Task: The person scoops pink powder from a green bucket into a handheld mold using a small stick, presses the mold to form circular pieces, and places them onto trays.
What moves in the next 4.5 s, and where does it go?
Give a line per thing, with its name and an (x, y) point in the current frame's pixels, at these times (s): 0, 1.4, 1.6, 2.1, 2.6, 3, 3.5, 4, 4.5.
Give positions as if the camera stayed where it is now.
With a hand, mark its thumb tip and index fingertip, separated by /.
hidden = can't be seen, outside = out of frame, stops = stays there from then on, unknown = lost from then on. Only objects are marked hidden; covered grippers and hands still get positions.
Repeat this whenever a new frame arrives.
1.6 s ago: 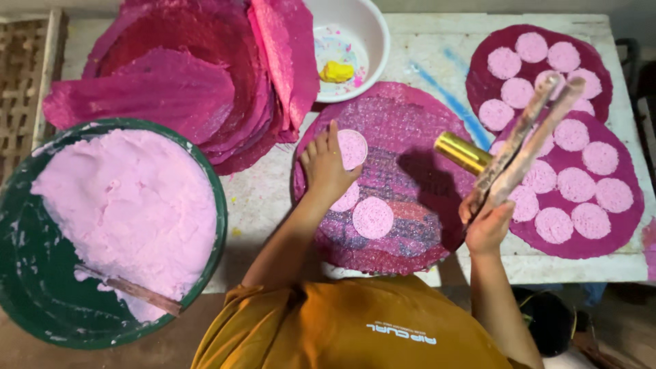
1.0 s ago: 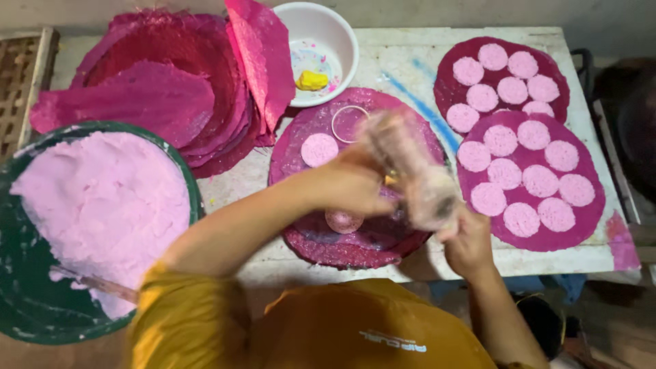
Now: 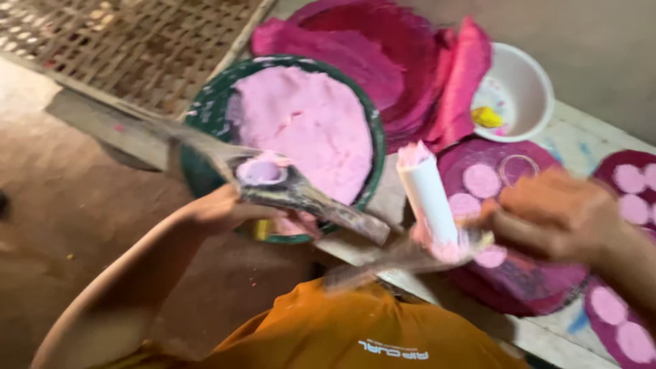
wooden press mold with brass barrel: (266, 184) (154, 163) (154, 161) (203, 161) (232, 171) (238, 171) (239, 178) (225, 163) (217, 161)
wooden press handle with white plunger: (436, 241) (149, 94) (150, 91) (240, 89) (287, 132) (294, 133) (295, 131) (279, 108) (264, 96)
wooden-handled scooping stick: hidden (289, 132) (316, 147) (315, 138) (387, 153) (370, 163) (368, 171) (367, 139) (312, 144)
left hand: (301, 228)/(319, 223) (188, 156)/(152, 133) (182, 149)/(146, 127) (233, 146)/(211, 108) (264, 168)/(263, 152) (274, 174)/(273, 137) (268, 173)/(263, 126) (265, 164)/(254, 120) (247, 154)/(228, 106)
right hand: (486, 217)/(485, 209) (240, 161)/(246, 160) (261, 178)/(268, 176) (319, 145)/(309, 139) (327, 179)/(317, 171) (307, 180)/(304, 172) (298, 181)/(293, 166) (288, 162)/(282, 149) (352, 162)/(341, 148)

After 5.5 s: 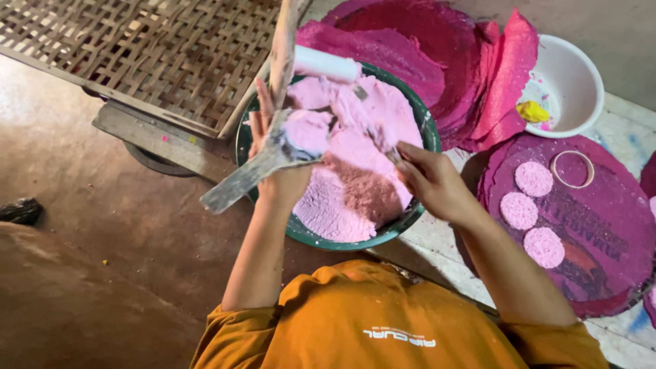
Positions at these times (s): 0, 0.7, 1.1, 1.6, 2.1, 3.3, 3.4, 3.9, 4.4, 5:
wooden press mold with brass barrel: (284, 147) (326, 169) (440, 230) (571, 304) (637, 270) outside outside (590, 266) (643, 228) (607, 216)
wooden press handle with white plunger: (292, 59) (382, 89) (551, 245) outside outside outside outside outside outside (646, 203)
wooden-handled scooping stick: (387, 149) (376, 247) stops
thin white ring: (572, 169) (572, 169) (572, 169) (572, 169) (572, 169) (563, 220) (561, 220) (592, 216) stops
round magenta mat with dark print: (569, 223) (569, 223) (569, 223) (569, 223) (569, 223) (608, 234) (605, 234) (643, 226) stops
left hand: (311, 138)/(288, 100) (346, 193)/(349, 176) (473, 258)/(478, 232) (590, 327)/(583, 296) (653, 291)/(655, 262) (552, 252)/(554, 197) (551, 248)/(558, 193) (613, 165)/(644, 153) (604, 155)/(621, 139) (554, 143)/(569, 145)
right hand: (392, 173)/(384, 166) (408, 157)/(395, 131) (545, 230)/(502, 258) outside outside/(652, 309) outside outside outside/(644, 305) outside outside

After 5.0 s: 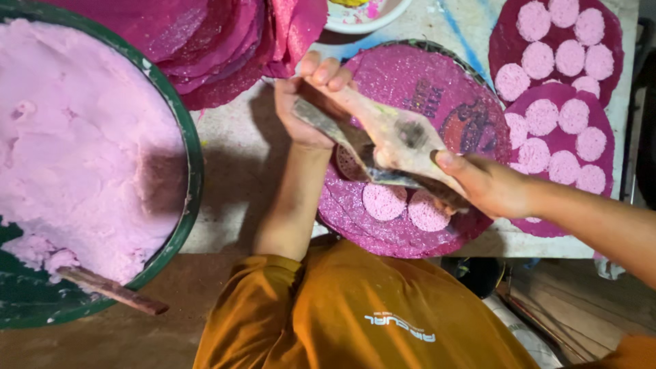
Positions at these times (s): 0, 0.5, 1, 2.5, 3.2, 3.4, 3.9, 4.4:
wooden press mold with brass barrel: (369, 162) (356, 146) (364, 148) (425, 134) (389, 125) (392, 108) (392, 118) (394, 96)
wooden press handle with white plunger: (405, 136) (392, 127) (398, 125) (468, 121) (410, 99) (414, 84) (412, 94) (416, 73)
left hand: (291, 75)/(306, 76) (274, 53)/(297, 58) (293, 51)/(316, 55) (348, 63)/(382, 36) (296, 31)/(317, 49) (310, 18)/(325, 36) (315, 17)/(325, 34) outside/(327, 19)
right hand: (443, 154)/(440, 200) (424, 153)/(425, 185) (435, 145)/(436, 183) (501, 166)/(459, 189) (434, 113)/(449, 152) (437, 102)/(451, 127) (433, 107)/(442, 134) (437, 93)/(442, 105)

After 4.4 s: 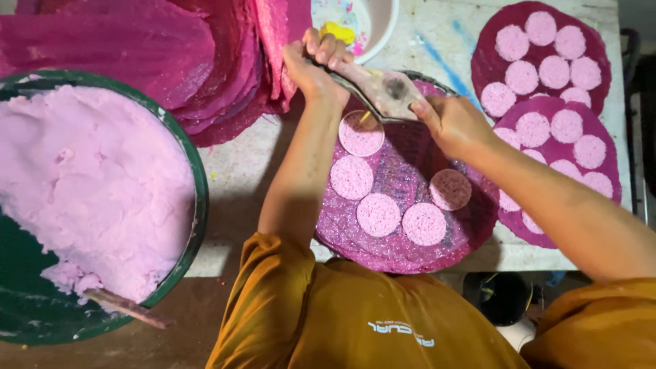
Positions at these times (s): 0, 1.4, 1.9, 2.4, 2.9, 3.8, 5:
wooden press mold with brass barrel: (374, 113) (482, 151) (544, 182) (393, 339) outside outside outside
wooden press handle with white plunger: (392, 90) (516, 144) (586, 173) (453, 367) outside outside outside
wooden-handled scooping stick: (123, 306) (123, 306) (123, 306) (123, 306) (123, 306) (51, 275) (14, 288)
thin white ring: (362, 133) (363, 138) (403, 169) (395, 173) stops
left hand: (295, 36)/(307, 53) (376, 163)/(351, 106) (434, 206)/(429, 136) outside/(423, 338) outside outside outside
right hand: (413, 106)/(423, 117) (517, 194)/(470, 191) (559, 232)/(512, 215) outside/(487, 305) outside (54, 300)/(35, 280) outside

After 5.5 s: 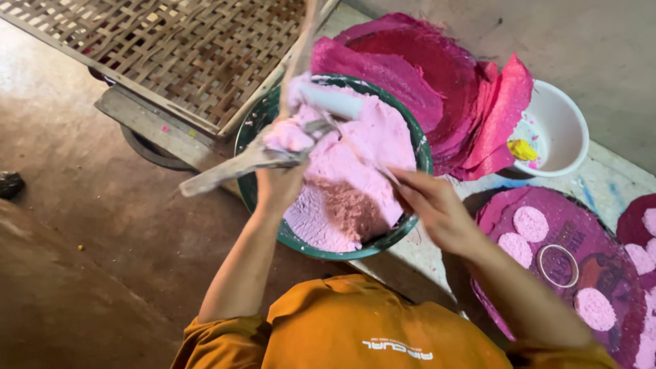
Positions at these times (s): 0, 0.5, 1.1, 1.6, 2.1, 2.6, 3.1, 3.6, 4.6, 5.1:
wooden press mold with brass barrel: (272, 152) (263, 151) (294, 147) (311, 173) (307, 189) (301, 186) (273, 172) (278, 162) (492, 279) (619, 291)
wooden press handle with white plunger: (302, 90) (282, 77) (313, 75) (358, 127) (359, 143) (351, 134) (297, 99) (289, 86) (652, 345) outside
wooden-handled scooping stick: (387, 174) (366, 150) (364, 169) (419, 165) (442, 182) (446, 175) (349, 158) (346, 181) (323, 225) (323, 225)
left hand: (313, 156)/(301, 128) (299, 139)/(288, 126) (316, 150)/(306, 117) (347, 179)/(332, 139) (336, 191)/(327, 153) (322, 185)/(316, 142) (302, 155)/(272, 121) (298, 152)/(278, 124) (518, 307)/(513, 279) outside
right hand: (397, 188)/(384, 170) (401, 188)/(387, 157) (380, 188)/(374, 162) (395, 181)/(381, 174) (403, 202)/(394, 192) (396, 192)/(390, 178) (382, 188)/(367, 156) (360, 195)/(349, 168) outside outside

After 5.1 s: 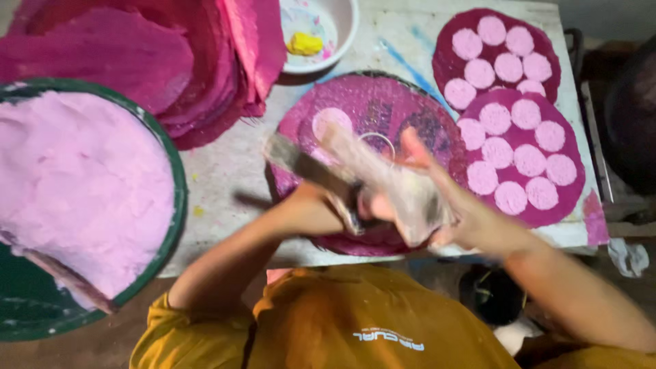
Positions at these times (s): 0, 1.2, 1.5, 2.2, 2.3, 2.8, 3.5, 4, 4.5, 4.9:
wooden press mold with brass barrel: (343, 195) (387, 148) (376, 142) (374, 134) (366, 126) (372, 136) (384, 107) (501, 129) (537, 161) (514, 152)
wooden press handle with white plunger: (408, 200) (439, 130) (412, 121) (403, 120) (396, 116) (400, 119) (427, 114) (549, 147) (585, 186) (561, 175)
thin white ring: (375, 151) (375, 151) (375, 151) (375, 151) (375, 151) (375, 151) (375, 151) (375, 160) (377, 151) (391, 136)
left hand: (385, 217)/(387, 174) (331, 81)/(345, 64) (321, 72)/(331, 57) (326, 66)/(335, 63) (318, 55)/(328, 54) (320, 59)/(332, 57) (340, 99)/(351, 81) (380, 168)/(374, 112) (386, 175)/(378, 114) (407, 135)/(394, 93)
right hand: (431, 236)/(411, 174) (484, 166)/(461, 194) (450, 144)/(432, 174) (428, 139)/(438, 177) (422, 137)/(432, 172) (421, 138)/(430, 181) (454, 149)/(427, 161) (555, 187)/(503, 166) (577, 227)/(529, 197) (559, 216)/(506, 196)

